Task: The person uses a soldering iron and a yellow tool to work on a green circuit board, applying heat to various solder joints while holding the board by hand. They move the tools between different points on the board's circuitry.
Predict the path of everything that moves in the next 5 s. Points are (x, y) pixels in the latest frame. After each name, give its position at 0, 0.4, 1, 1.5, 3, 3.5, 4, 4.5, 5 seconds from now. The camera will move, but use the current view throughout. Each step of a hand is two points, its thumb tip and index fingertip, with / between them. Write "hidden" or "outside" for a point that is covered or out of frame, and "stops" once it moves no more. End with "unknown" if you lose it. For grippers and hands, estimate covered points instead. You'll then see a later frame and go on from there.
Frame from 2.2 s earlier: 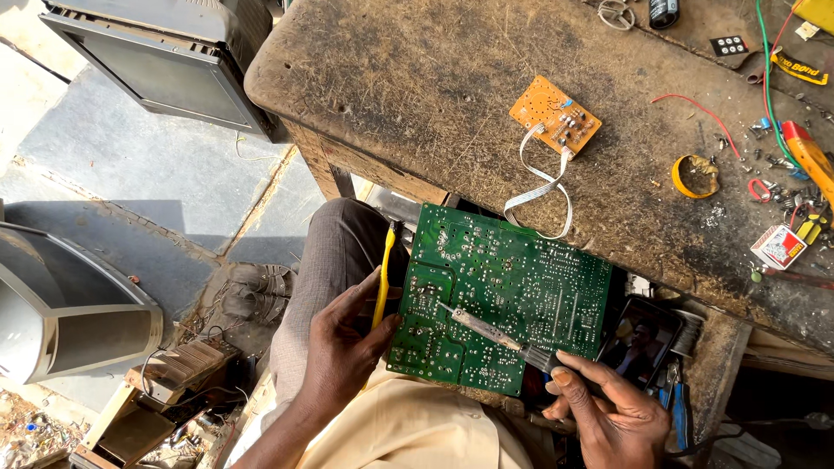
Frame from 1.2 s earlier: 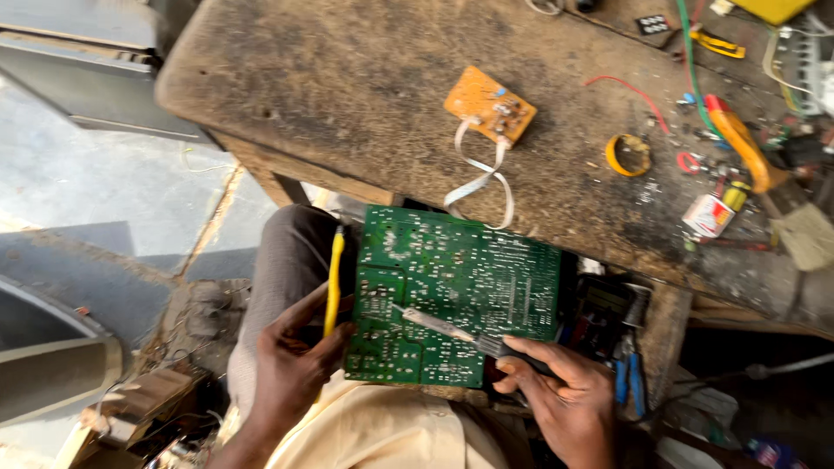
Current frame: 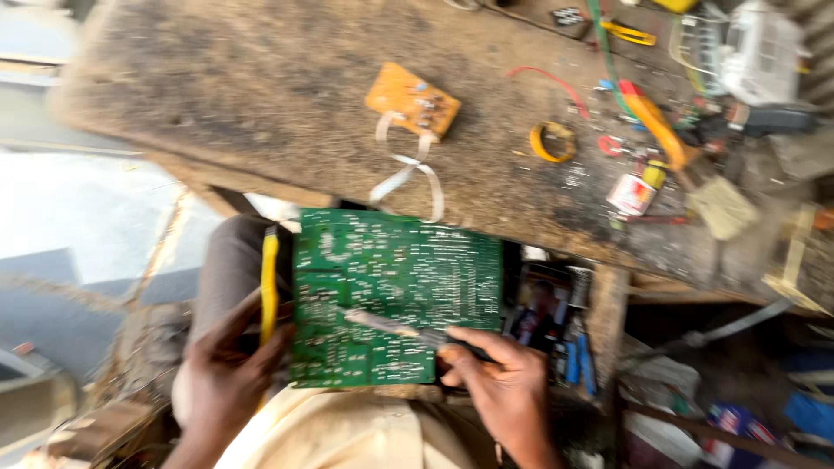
soldering iron: (424, 335) (427, 332) (430, 333) (535, 302) (439, 348) (438, 345) (438, 342) stops
yellow toothbrush: (268, 300) (268, 319) (320, 335) (312, 333) (285, 326) (287, 326) (285, 323) (284, 323) (291, 334)
left hand: (286, 331)/(270, 286) (282, 343)/(258, 294) (311, 388)/(304, 322) (322, 380)/(327, 330) (303, 348)/(284, 297) (304, 349)/(286, 298) (301, 347)/(285, 298) (300, 346)/(282, 298) (306, 362)/(282, 309)
right hand: (454, 353)/(453, 329) (460, 352)/(461, 324) (464, 350)/(465, 327) (574, 345)/(568, 318) (480, 368)/(478, 341) (481, 365)/(479, 334) (479, 366)/(476, 338) (476, 361)/(473, 332) (476, 355)/(473, 329)

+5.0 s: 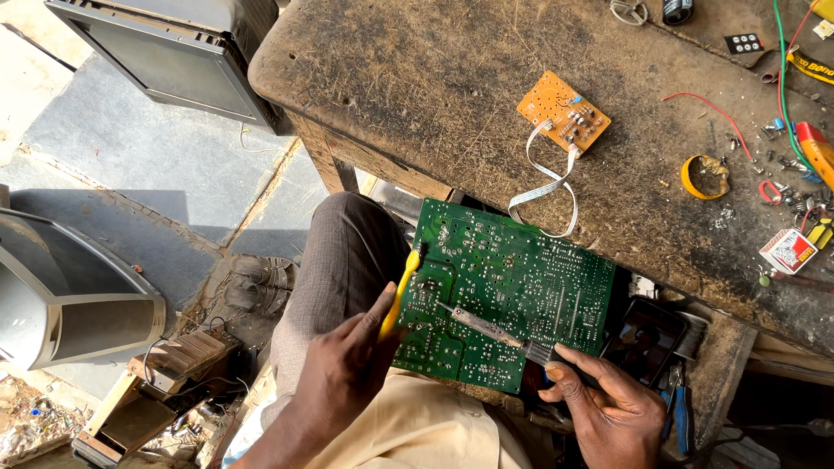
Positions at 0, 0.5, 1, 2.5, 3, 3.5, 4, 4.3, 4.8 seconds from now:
soldering iron: (525, 347) (524, 345) (641, 342) (527, 352) (520, 359) stops
yellow toothbrush: (394, 310) (418, 324) (413, 321) (385, 300) (385, 300) (385, 301) (387, 304) (404, 325) (419, 327)
left hand: (401, 340)/(391, 284) (399, 372)/(408, 310) (419, 383)/(430, 333) (395, 322)/(389, 277) (394, 322)/(387, 278) (394, 322)/(387, 277) (395, 327)/(387, 280) (408, 356)/(402, 300) (397, 374)/(410, 314)
right hand: (564, 374)/(565, 347) (562, 371)/(563, 347) (689, 398)/(672, 377) (566, 385)/(562, 352) (559, 392)/(557, 361) (555, 390)/(552, 356) (552, 387)/(551, 353) stops

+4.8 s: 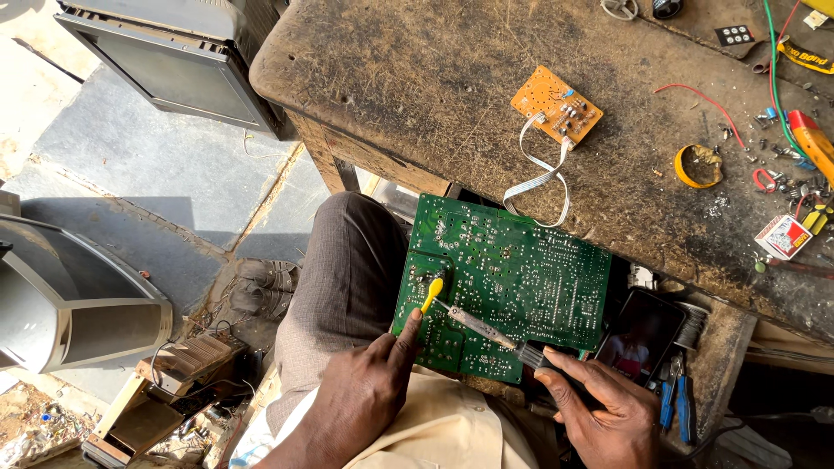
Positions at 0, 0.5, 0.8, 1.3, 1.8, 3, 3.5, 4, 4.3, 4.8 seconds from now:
soldering iron: (517, 348) (640, 348) (592, 349) (530, 357) (529, 357) (527, 347) (519, 352) stops
yellow toothbrush: (418, 322) (413, 335) (415, 314) (382, 300) (390, 304) (392, 301) (391, 303) (391, 302) (407, 317) (417, 326)
left hand: (397, 369)/(409, 309) (413, 375)/(420, 330) (421, 385)/(432, 345) (391, 323)/(382, 281) (399, 324)/(393, 283) (400, 323)/(394, 283) (398, 323)/(392, 283) (397, 328)/(389, 282) (408, 346)/(405, 294) (399, 369)/(409, 309)
right hand: (549, 376)/(548, 348) (676, 414)/(655, 386) (643, 422)/(632, 375) (574, 385)/(573, 361) (571, 388)/(571, 362) (568, 377)/(563, 343) (555, 379)/(552, 346) (556, 375)/(556, 345) stops

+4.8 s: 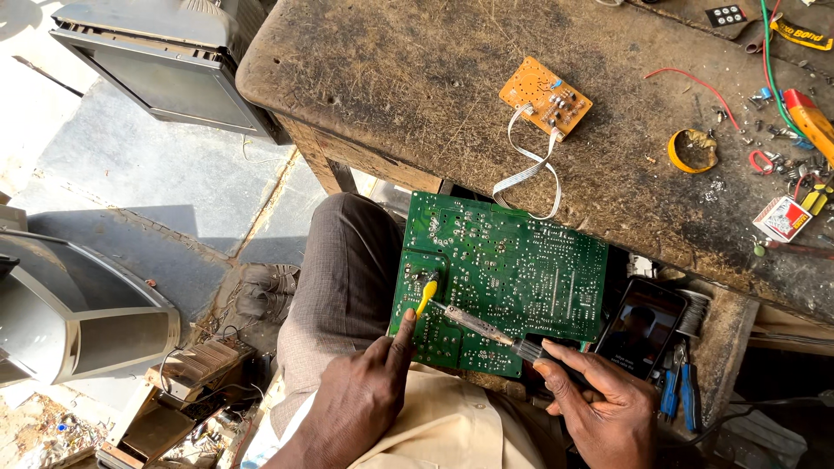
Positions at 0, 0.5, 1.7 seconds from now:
soldering iron: (516, 344) (647, 331) (533, 357)
yellow toothbrush: (413, 324) (402, 321) (382, 303)
left hand: (396, 368)/(404, 308) (409, 369)/(418, 322) (394, 323)/(381, 276)
right hand: (552, 366)/(550, 340) (688, 396)/(679, 361) (578, 386)/(579, 360)

